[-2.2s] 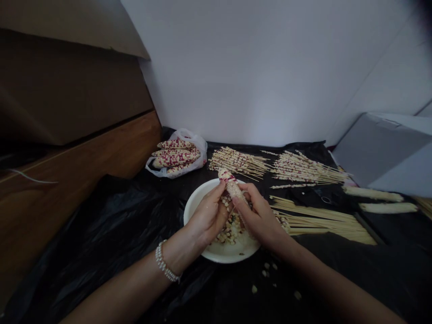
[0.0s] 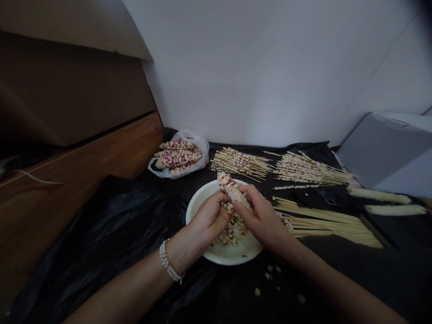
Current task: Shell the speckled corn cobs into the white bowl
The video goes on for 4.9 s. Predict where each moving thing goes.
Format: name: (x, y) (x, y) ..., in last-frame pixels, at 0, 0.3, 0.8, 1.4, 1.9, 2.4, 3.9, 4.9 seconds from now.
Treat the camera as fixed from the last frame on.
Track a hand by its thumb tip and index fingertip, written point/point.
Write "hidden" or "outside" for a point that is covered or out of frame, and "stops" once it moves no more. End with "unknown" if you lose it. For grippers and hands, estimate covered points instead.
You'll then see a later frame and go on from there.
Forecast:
left hand: (234, 200)/(232, 191) (233, 184)/(235, 184) (233, 198)/(236, 192) (230, 186)/(234, 183) (233, 198)/(236, 189) (234, 195)/(236, 188) (235, 199)/(234, 187) (230, 191)/(232, 187)

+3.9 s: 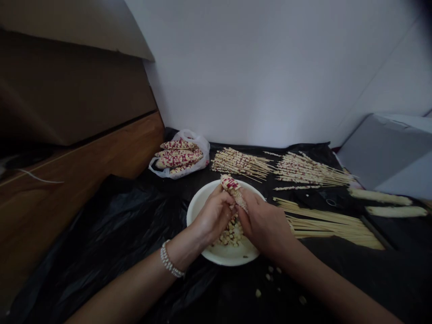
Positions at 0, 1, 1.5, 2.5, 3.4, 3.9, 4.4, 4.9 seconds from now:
left hand: (236, 199)/(235, 187) (232, 192)/(234, 187) (233, 187)/(235, 185) (229, 190)/(231, 185) (231, 192)/(232, 190) (235, 186)/(230, 182) (234, 190)/(238, 189) (229, 191)/(231, 190)
right hand: (240, 207)/(238, 195) (237, 211)/(233, 191) (238, 210)/(233, 189) (237, 211)/(232, 194) (238, 211)/(233, 192) (246, 204)/(243, 184) (244, 207)/(239, 188) (243, 208)/(239, 189)

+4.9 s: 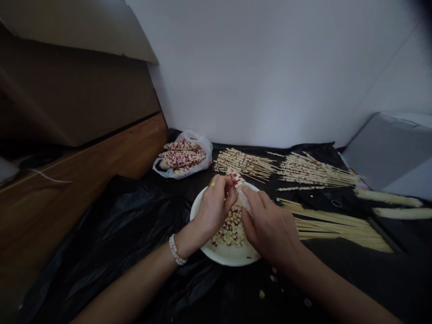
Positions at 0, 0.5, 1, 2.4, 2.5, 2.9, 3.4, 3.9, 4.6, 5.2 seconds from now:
partly shelled red-speckled corn cob: (241, 193) (243, 196) (251, 185) (236, 197) (238, 196) (244, 190) stops
left hand: (233, 191)/(234, 190) (234, 192)/(234, 191) (241, 186)/(237, 191) (232, 189)/(228, 191) (233, 191)/(229, 190) (236, 177)/(237, 193) (244, 183)/(238, 194) (238, 200)/(234, 199) (237, 191)/(231, 200) (239, 184)/(236, 200)
right hand: (246, 207)/(242, 189) (246, 205)/(241, 192) (251, 196)/(253, 180) (243, 211)/(232, 190) (243, 209)/(233, 188) (248, 203)/(242, 181) (246, 205)/(239, 182) (246, 209)/(239, 183) stops

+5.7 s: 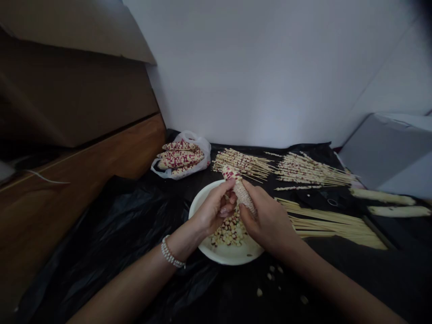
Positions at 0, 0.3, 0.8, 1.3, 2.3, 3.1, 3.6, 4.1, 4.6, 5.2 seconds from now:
left hand: (235, 183)/(233, 198) (241, 183)/(233, 198) (234, 197)/(230, 203) (235, 179)/(232, 200) (232, 199)/(227, 204) (236, 189)/(232, 202) (230, 195)/(230, 204) (234, 187)/(234, 198) (238, 182)/(233, 201) (235, 196)/(230, 205)
right hand: (243, 205)/(239, 181) (243, 207)/(238, 183) (243, 210)/(235, 185) (242, 207)/(238, 185) (241, 212)/(233, 188) (242, 210)/(235, 186) (243, 212)/(234, 189) (243, 209)/(237, 188) (244, 209)/(238, 187) (243, 213)/(235, 190)

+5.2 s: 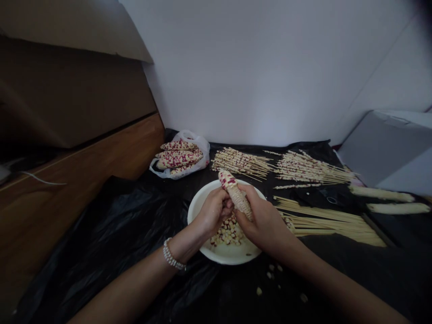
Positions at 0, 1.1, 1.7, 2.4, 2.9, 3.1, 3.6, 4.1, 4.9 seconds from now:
left hand: (233, 196)/(228, 205) (233, 185)/(233, 199) (238, 183)/(233, 199) (232, 187)/(232, 197) (233, 199)/(229, 205) (232, 186)/(233, 200) (238, 188)/(233, 201) (236, 200)/(231, 204) (230, 194)/(224, 199)

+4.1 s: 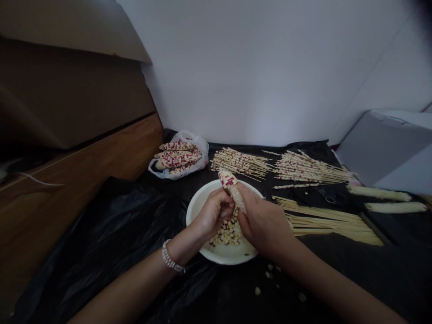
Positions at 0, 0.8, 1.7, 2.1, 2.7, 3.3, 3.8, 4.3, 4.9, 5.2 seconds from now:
left hand: (234, 200)/(229, 204) (228, 194)/(222, 199) (226, 188)/(224, 192) (227, 186)/(226, 193) (229, 193)/(227, 195) (231, 184)/(229, 196) (231, 197)/(224, 201) (234, 184)/(229, 199) (230, 187)/(227, 196) (230, 187)/(226, 197)
right hand: (243, 209)/(236, 185) (236, 206)/(233, 186) (235, 206)/(231, 187) (236, 205)/(233, 187) (235, 205)/(233, 185) (237, 204)/(234, 185) (237, 206)/(233, 185) stops

